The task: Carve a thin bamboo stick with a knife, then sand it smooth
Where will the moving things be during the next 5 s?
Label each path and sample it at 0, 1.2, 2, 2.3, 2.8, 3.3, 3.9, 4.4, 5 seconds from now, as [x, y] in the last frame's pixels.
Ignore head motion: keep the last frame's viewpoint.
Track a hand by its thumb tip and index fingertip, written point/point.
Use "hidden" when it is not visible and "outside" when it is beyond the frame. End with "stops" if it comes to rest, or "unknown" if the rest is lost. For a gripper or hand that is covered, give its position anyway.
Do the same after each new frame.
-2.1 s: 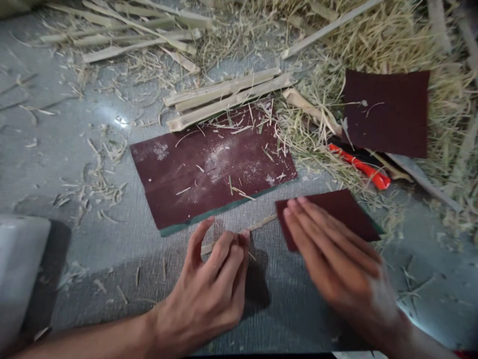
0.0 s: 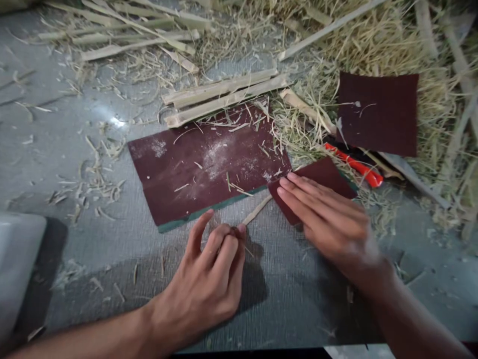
small folded maroon sandpaper: [311, 189] [287, 214] [303, 211] [294, 219] [320, 211] [324, 209] [311, 217] [330, 210] [313, 213]
right hand: [291, 219]/[270, 201] [292, 229]/[265, 214] [298, 230]/[273, 213] [300, 236]/[271, 216] [307, 233]/[277, 210] [311, 232]/[283, 207] [313, 234]/[281, 211] [314, 227]/[287, 203] [303, 236]/[272, 213]

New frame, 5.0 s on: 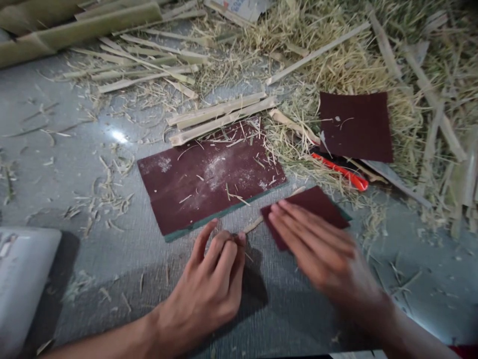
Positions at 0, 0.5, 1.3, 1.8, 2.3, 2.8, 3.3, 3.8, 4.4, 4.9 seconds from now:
thin bamboo stick: [252, 226] [254, 225] [243, 217] [256, 226] [211, 278] [205, 266] [255, 218] [234, 242] [246, 229] [246, 228]
small folded maroon sandpaper: [305, 216] [326, 205] [383, 206] [396, 212] [377, 210] [365, 212] [351, 215] [315, 219] [322, 213] [295, 229]
left hand: [240, 258]/[246, 239] [239, 256]/[245, 238] [206, 240]/[230, 234] [195, 232]/[234, 228] [211, 206]/[227, 210] [196, 230]/[184, 243] [245, 231]/[243, 245] [214, 271]/[226, 253] [225, 250]/[241, 237] [235, 254]/[243, 237]
right hand: [298, 239]/[269, 218] [310, 224]/[286, 202] [372, 207]/[383, 189] [374, 208]/[392, 188] [365, 216]/[366, 198] [351, 212]/[352, 195] [348, 218]/[340, 202] [317, 230]/[287, 219] [320, 218]/[299, 208] [284, 249]/[258, 233]

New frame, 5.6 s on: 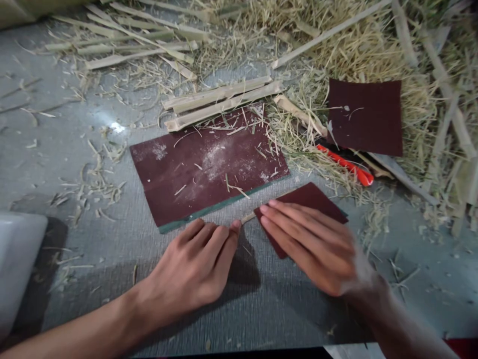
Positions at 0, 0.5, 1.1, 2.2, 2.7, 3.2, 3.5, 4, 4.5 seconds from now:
small folded maroon sandpaper: [300, 216] [305, 213] [308, 210] [313, 210] [298, 225] [324, 213] [326, 209] [293, 225] [326, 210]
right hand: [290, 240]/[262, 220] [286, 234]/[265, 216] [283, 232]/[262, 214] [294, 229]/[270, 212] [295, 237]/[268, 217] [285, 237]/[264, 215] [286, 229]/[268, 209] [285, 237]/[264, 217] [298, 225]/[279, 207]

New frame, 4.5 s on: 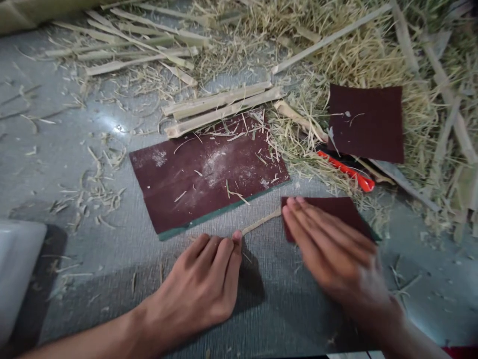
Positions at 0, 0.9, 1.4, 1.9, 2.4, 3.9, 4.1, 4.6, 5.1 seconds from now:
small folded maroon sandpaper: [329, 219] [315, 228] [335, 219] [334, 219] [322, 230] [303, 232] [309, 230] [318, 218] [315, 218]
right hand: [299, 234]/[280, 215] [302, 237]/[281, 219] [301, 236]/[280, 218] [304, 237]/[280, 220] [305, 235]/[284, 218] [289, 254]/[264, 233] [292, 249]/[269, 227] [284, 240]/[265, 220] [286, 240]/[265, 220]

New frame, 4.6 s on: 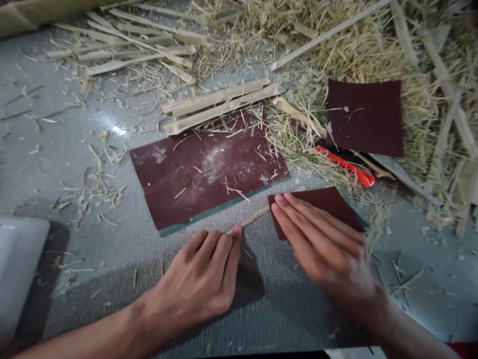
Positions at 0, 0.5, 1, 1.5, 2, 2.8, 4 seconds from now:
small folded maroon sandpaper: [316, 212] [313, 212] [313, 212] [298, 219] [294, 218] [295, 219] [304, 202]
left hand: [233, 251]/[240, 232] [233, 250]/[241, 232] [218, 251]/[233, 231] [222, 256]/[233, 235] [227, 253]/[234, 231] [221, 259]/[234, 231] [236, 260]/[242, 231]
right hand: [283, 235]/[264, 215] [285, 234]/[264, 215] [291, 222]/[273, 206] [272, 243]/[254, 221] [271, 245]/[250, 223] [282, 242]/[259, 223] [278, 236]/[255, 217]

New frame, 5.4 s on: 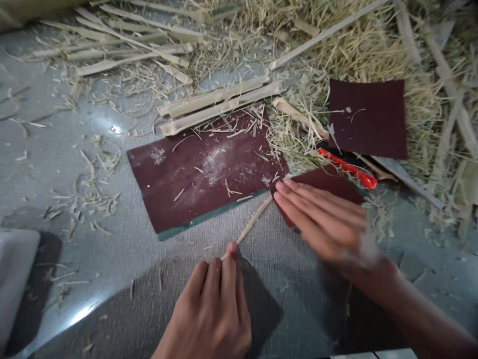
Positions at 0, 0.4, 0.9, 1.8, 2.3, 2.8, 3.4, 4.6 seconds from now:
thin bamboo stick: [246, 230] [244, 242] [238, 256] [236, 261] [237, 260] [242, 255] [264, 258] [221, 235]
small folded maroon sandpaper: [317, 194] [301, 239] [311, 214] [288, 235] [303, 225] [335, 214] [334, 225] [332, 213]
left hand: [230, 286]/[248, 255] [224, 298]/[235, 266] [220, 322]/[228, 294] [218, 318]/[225, 293] [215, 306]/[224, 298] [209, 282]/[205, 301] [227, 289]/[226, 313] [181, 268]/[190, 264]
right hand: [286, 227]/[265, 212] [296, 273]/[261, 244] [292, 252]/[266, 229] [277, 270]/[252, 248] [293, 258]/[265, 238] [317, 227]/[318, 192] [266, 290]/[228, 289] [328, 225]/[330, 196]

